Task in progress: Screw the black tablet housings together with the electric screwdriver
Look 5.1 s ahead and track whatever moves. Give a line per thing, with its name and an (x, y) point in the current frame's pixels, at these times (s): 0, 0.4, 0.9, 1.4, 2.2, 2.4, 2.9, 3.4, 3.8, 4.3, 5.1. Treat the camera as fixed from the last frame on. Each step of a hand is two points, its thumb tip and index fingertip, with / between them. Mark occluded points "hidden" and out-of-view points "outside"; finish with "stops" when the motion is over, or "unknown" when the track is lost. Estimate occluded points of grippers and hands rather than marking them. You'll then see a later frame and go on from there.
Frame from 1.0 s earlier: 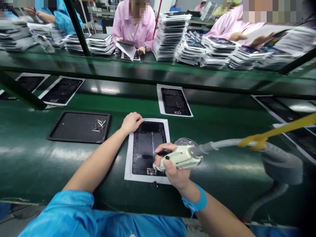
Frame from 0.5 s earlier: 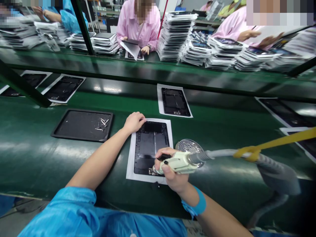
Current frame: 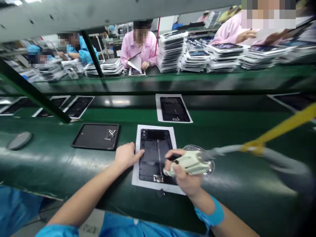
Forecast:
pale green electric screwdriver: (190, 164) (212, 156) (215, 151) (211, 147) (212, 147) (225, 143) (222, 143) (221, 142) (223, 142) (219, 144) (219, 147)
black tablet housing on white sheet: (156, 155) (150, 146) (90, 91) (94, 105) (86, 105) stops
black tablet housing on white sheet: (173, 109) (173, 109) (173, 109) (173, 109) (162, 106) (164, 128) (165, 187) stops
left hand: (142, 149)/(135, 151) (128, 135)/(129, 136) (74, 93)/(76, 95) (88, 103)/(86, 108) (157, 119)/(160, 120) (158, 145)/(159, 145) (156, 225)/(157, 220) (106, 137)/(106, 140) (119, 135)/(120, 136) (141, 149)/(144, 150) (140, 147)/(145, 147)
right hand: (171, 162)/(171, 156) (192, 153)/(193, 148) (194, 147)/(194, 144) (193, 142)/(192, 139) (194, 143)/(195, 140) (205, 138)/(205, 138) (204, 139)/(204, 138) (200, 138)/(202, 138) (201, 139)/(203, 137) (199, 139)/(200, 138) (198, 143)/(201, 141)

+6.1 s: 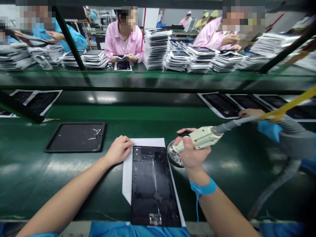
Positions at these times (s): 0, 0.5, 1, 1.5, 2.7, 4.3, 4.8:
pale green electric screwdriver: (201, 138) (144, 134) (140, 134) (202, 136) (193, 134) hidden (191, 151)
black tablet housing on white sheet: (154, 184) (154, 184) (154, 184) (154, 184) (150, 162) (147, 154) (150, 152)
left hand: (129, 147)/(135, 145) (129, 148)/(134, 149) (130, 148)/(132, 149) (144, 148)/(140, 138) (146, 131)/(145, 133) (139, 138)/(129, 137) (130, 154)/(129, 159)
right hand: (182, 135)/(183, 133) (131, 136)/(133, 132) (127, 138)/(131, 134) (185, 133)/(188, 130) (177, 133)/(180, 129) unknown

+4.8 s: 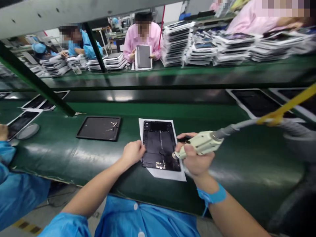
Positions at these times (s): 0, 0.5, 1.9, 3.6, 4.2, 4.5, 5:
pale green electric screwdriver: (201, 144) (205, 143) (197, 128) (199, 129) (198, 130) (194, 129) (193, 123)
black tablet housing on white sheet: (160, 145) (155, 131) (116, 89) stops
left hand: (142, 145)/(140, 150) (138, 127)/(138, 128) (159, 134)/(159, 138) (159, 135)/(160, 138) (158, 133)/(158, 136) (129, 121)/(123, 115) (122, 124)/(118, 117)
right hand: (181, 142)/(185, 136) (185, 140)/(187, 135) (185, 132)/(190, 127) (183, 133)/(185, 128) (182, 133)/(184, 130) (181, 132)/(182, 129) (182, 129)/(182, 127)

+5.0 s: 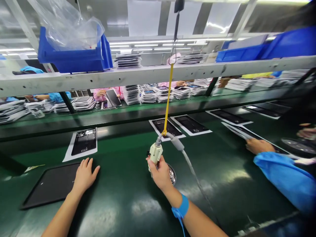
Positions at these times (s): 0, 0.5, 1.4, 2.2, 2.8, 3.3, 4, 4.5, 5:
pale green electric screwdriver: (156, 153) (156, 155) (156, 157) (156, 157) (156, 157) (171, 153) (172, 159) (175, 155) (172, 152)
black tablet housing on white sheet: (166, 128) (166, 128) (166, 128) (166, 128) (166, 128) (166, 128) (154, 129) (150, 141) (137, 194)
left hand: (96, 168)/(91, 160) (97, 169)/(92, 161) (98, 169)/(93, 162) (98, 170)/(94, 163) (98, 170)/(94, 164) (106, 165)/(106, 162) (149, 144)/(149, 144) (137, 155)/(138, 155) outside
right hand: (149, 161)/(150, 158) (148, 162)/(149, 159) (148, 164)/(148, 160) (148, 164)/(148, 160) (147, 164)/(148, 161) (160, 160)/(161, 161) (165, 162)/(164, 160) (168, 159)/(169, 160) (165, 160)/(168, 161)

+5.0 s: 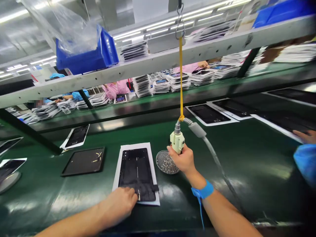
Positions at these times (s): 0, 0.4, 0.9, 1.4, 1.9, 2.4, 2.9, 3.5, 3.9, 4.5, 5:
pale green electric screwdriver: (177, 142) (174, 144) (175, 144) (178, 144) (175, 146) (175, 145) (179, 148) (178, 147) (179, 148) (167, 140) (170, 145)
black tablet housing on white sheet: (137, 173) (137, 178) (143, 196) (146, 194) stops
left hand: (130, 205)/(132, 206) (133, 208)/(133, 210) (145, 236)/(143, 234) (108, 172)/(110, 173) (95, 163)/(97, 164) (121, 159)/(119, 162) (128, 166)/(124, 172) (132, 165)/(127, 168) (132, 163)/(126, 167) (132, 164)/(128, 165) (132, 162)/(129, 165)
right hand: (169, 148)/(172, 150) (165, 149)/(169, 149) (166, 150)/(169, 149) (166, 151)/(170, 152) (165, 151)/(168, 151) (165, 151)/(168, 151) (166, 152)/(170, 154) (166, 153)/(169, 155) (167, 153)/(170, 156) (155, 143)/(157, 138) (158, 147)/(160, 144)

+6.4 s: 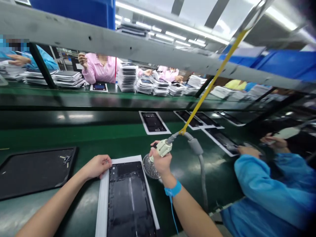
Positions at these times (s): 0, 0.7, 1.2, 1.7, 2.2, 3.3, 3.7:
pale green electric screwdriver: (163, 149) (121, 152) (120, 151) (147, 147) (164, 146) (162, 149) (146, 173)
black tablet housing on white sheet: (130, 200) (130, 200) (130, 200) (130, 200) (130, 193) (127, 169) (126, 169)
left hand: (114, 165)/(110, 166) (113, 166)/(110, 169) (112, 167)/(110, 168) (111, 166)/(111, 167) (124, 155)/(120, 158) (122, 141)/(121, 143) (123, 142)/(122, 143)
right hand: (152, 147)/(155, 144) (107, 156)/(111, 150) (107, 155)/(113, 149) (132, 149)/(136, 142) (152, 145)/(155, 142) (150, 149)/(153, 145) (135, 180)/(135, 167)

